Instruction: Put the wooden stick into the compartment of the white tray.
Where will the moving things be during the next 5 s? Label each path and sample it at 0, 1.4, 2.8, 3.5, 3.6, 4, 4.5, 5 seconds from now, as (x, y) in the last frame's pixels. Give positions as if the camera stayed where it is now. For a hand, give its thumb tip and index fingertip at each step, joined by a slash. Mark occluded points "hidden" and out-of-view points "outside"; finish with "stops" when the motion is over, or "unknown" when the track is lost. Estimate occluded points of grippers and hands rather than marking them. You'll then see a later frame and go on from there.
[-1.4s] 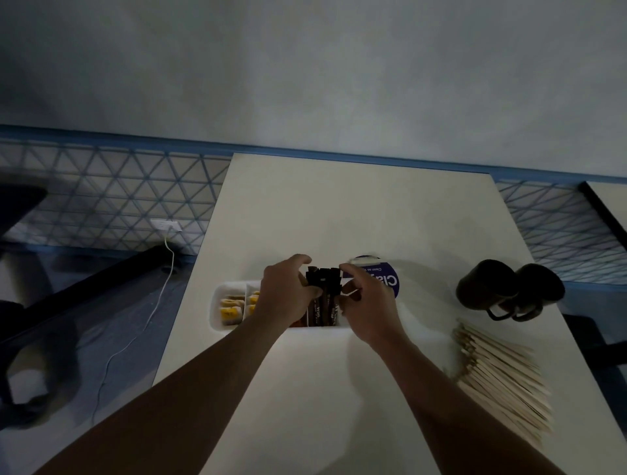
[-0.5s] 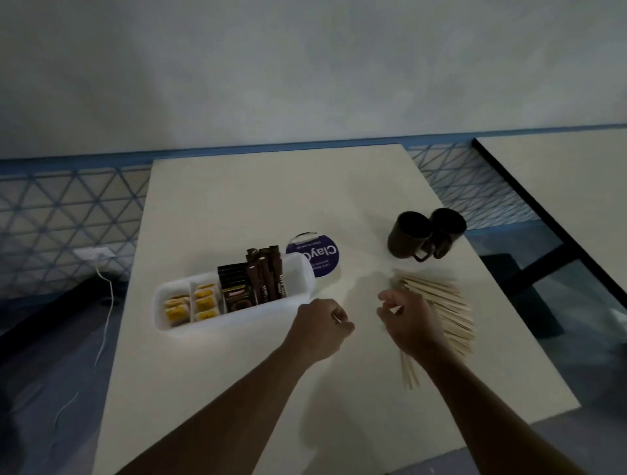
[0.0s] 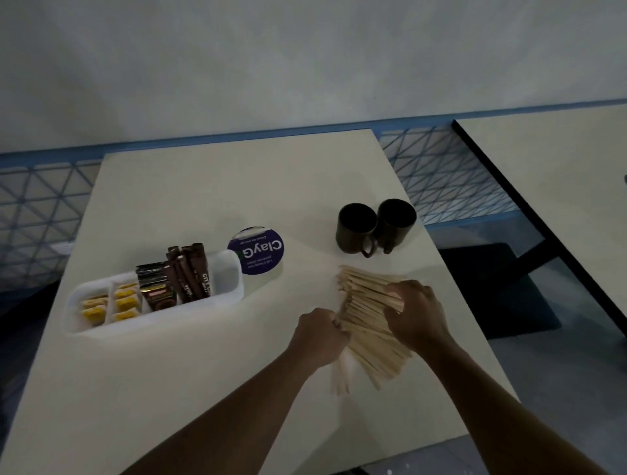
bunch of wooden sticks: hidden hidden (317, 313) (232, 254) (218, 245) (204, 247) (222, 266) (219, 261)
bunch of wooden sticks: hidden hidden (374, 309) (279, 254) (264, 244) (235, 233) (226, 260) (226, 260)
left hand: (350, 333)/(343, 335) (357, 300)/(349, 295) (321, 305)/(322, 308) (225, 236)/(237, 233) (209, 230)/(221, 225) (197, 234)/(206, 231) (201, 241)/(211, 238) (194, 238)/(194, 228)
right hand: (387, 310)/(387, 288) (376, 318)/(381, 317) (367, 315)/(365, 314) (272, 251)/(260, 255) (256, 238)/(244, 243) (222, 229)/(215, 229) (222, 244)/(212, 238) (238, 248)/(225, 238)

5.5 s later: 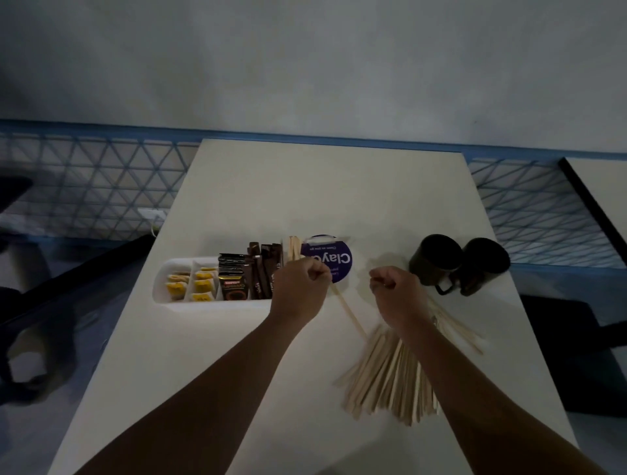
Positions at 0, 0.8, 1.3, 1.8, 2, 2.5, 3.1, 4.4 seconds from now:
bunch of wooden sticks: hidden hidden hidden hidden hidden (350, 378) (354, 381) (323, 239)
bunch of wooden sticks: hidden hidden (443, 322) (438, 332) (439, 334) (443, 351) (454, 356) (357, 236)
left hand: (326, 273)/(329, 273) (368, 317)/(341, 297) (363, 325)/(366, 323) (381, 352)/(368, 331) (374, 346)/(369, 333) (372, 344)/(367, 334) (376, 340)/(370, 324) (324, 227)/(328, 229)
right hand: (376, 281)/(370, 273) (455, 338)/(454, 325) (454, 343)/(454, 344) (442, 347)/(452, 356) (445, 343)/(451, 357) (442, 342)/(449, 347) (458, 352)/(455, 351) (356, 236)/(348, 224)

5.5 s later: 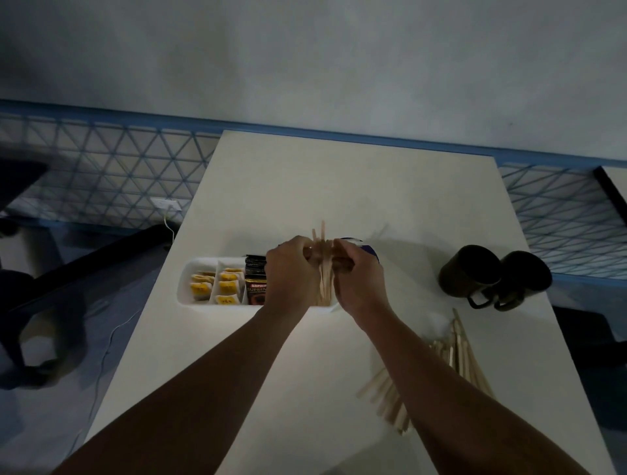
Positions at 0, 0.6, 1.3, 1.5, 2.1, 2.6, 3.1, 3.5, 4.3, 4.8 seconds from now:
bunch of wooden sticks: hidden hidden hidden hidden (404, 383) (400, 375) (391, 347) (377, 298) (317, 254) (322, 266)
bunch of wooden sticks: hidden hidden hidden hidden (463, 377) (481, 383) (470, 359) (420, 295) (345, 249) (335, 267)
left hand: (320, 248)/(315, 242) (392, 331)/(380, 317) (430, 375)/(404, 344) (425, 369)/(408, 350) (420, 369)/(415, 367) (415, 362)/(414, 366) (407, 340)/(410, 338) (387, 296)/(399, 290) (318, 254)/(324, 252) (324, 260)/(327, 254)
right hand: (341, 264)/(328, 245) (420, 296)/(410, 283) (462, 369)/(476, 385) (462, 368)/(473, 389) (474, 369)/(472, 384) (488, 377)/(480, 381) (472, 353)/(461, 349) (421, 303)/(404, 292) (345, 246)/(334, 239) (340, 265)/(331, 264)

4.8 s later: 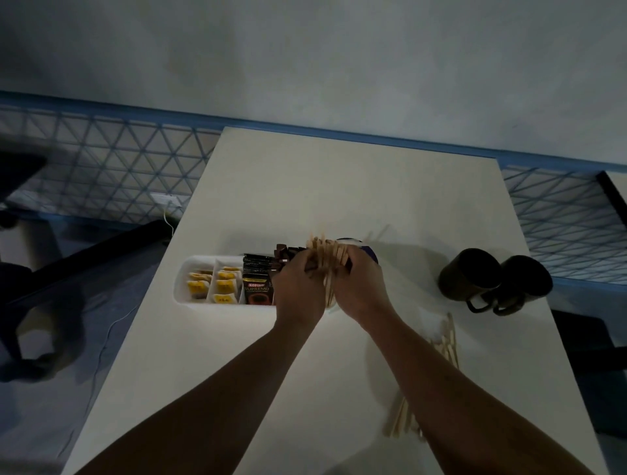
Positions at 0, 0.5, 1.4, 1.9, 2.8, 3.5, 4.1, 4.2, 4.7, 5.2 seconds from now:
bunch of wooden sticks: hidden hidden hidden (418, 383) (394, 361) (397, 324) (350, 267) (338, 252) (312, 258) (320, 267)
bunch of wooden sticks: hidden hidden hidden (453, 388) (461, 377) (459, 358) (385, 264) (374, 249) (344, 247) (332, 265)
left hand: (323, 260)/(325, 254) (340, 263)/(339, 259) (442, 387)/(406, 350) (426, 380)/(410, 362) (401, 372)/(399, 372) (403, 324)/(414, 332) (358, 261)/(367, 260) (344, 249)/(354, 248) (315, 258)/(321, 251) (318, 264)/(324, 265)
right hand: (339, 266)/(329, 265) (366, 292)/(358, 274) (460, 374)/(471, 386) (449, 378)/(460, 394) (466, 386)/(471, 393) (464, 357)/(459, 368) (382, 266)/(368, 252) (372, 253)/(365, 237) (338, 257)/(331, 242) (332, 268)/(322, 262)

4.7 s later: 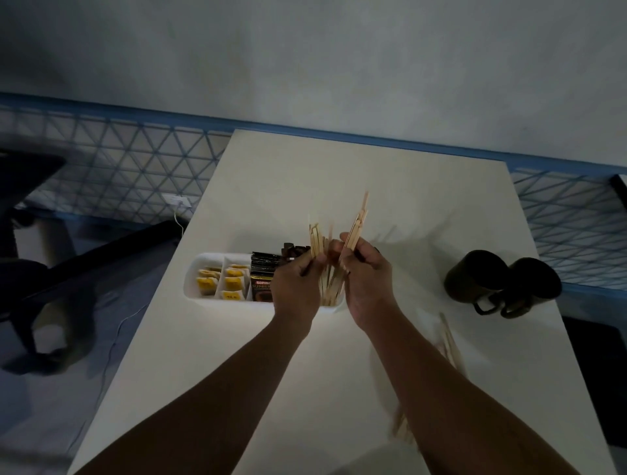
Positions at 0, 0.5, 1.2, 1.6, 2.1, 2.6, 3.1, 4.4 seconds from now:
bunch of wooden sticks: (318, 257) (326, 266) stops
bunch of wooden sticks: (350, 247) (338, 264) stops
bunch of wooden sticks: hidden hidden hidden hidden hidden hidden (414, 368) (392, 349)
bunch of wooden sticks: hidden hidden hidden hidden hidden (457, 379) (456, 376) (465, 361)
left hand: (321, 257)/(327, 249) (324, 263)/(329, 264) (326, 269)/(323, 271) (340, 269)/(338, 267) (409, 339)/(405, 338) (437, 386)/(416, 357) (418, 374)/(416, 370) (400, 365)/(397, 363)
right hand: (344, 256)/(337, 242) (337, 267)/(328, 261) (346, 271)/(342, 282) (367, 281)/(372, 277) (452, 346)/(452, 337) (442, 377)/(468, 376) (464, 377)/(470, 393) (476, 375)/(465, 372)

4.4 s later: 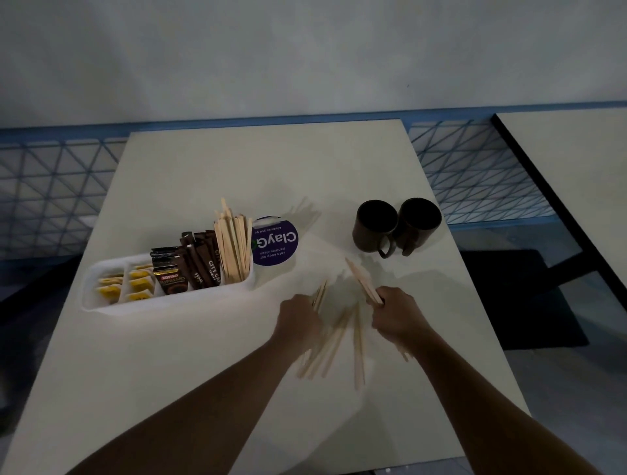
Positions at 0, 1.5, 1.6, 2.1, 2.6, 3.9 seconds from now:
bunch of wooden sticks: (315, 309) (208, 235) (213, 240) (224, 245) (224, 245) (228, 248)
bunch of wooden sticks: (375, 302) (232, 227) (230, 231) (226, 239) (232, 243) (239, 247)
left hand: (315, 320)/(314, 319) (206, 237)/(213, 225) (210, 242)/(217, 231) (213, 239)/(219, 235) (215, 236)/(208, 226) (330, 332)/(319, 310)
right hand: (380, 310)/(372, 310) (232, 233)/(220, 224) (233, 240)/(221, 228) (236, 243)/(230, 248) (236, 243)/(240, 248) (356, 309)/(369, 320)

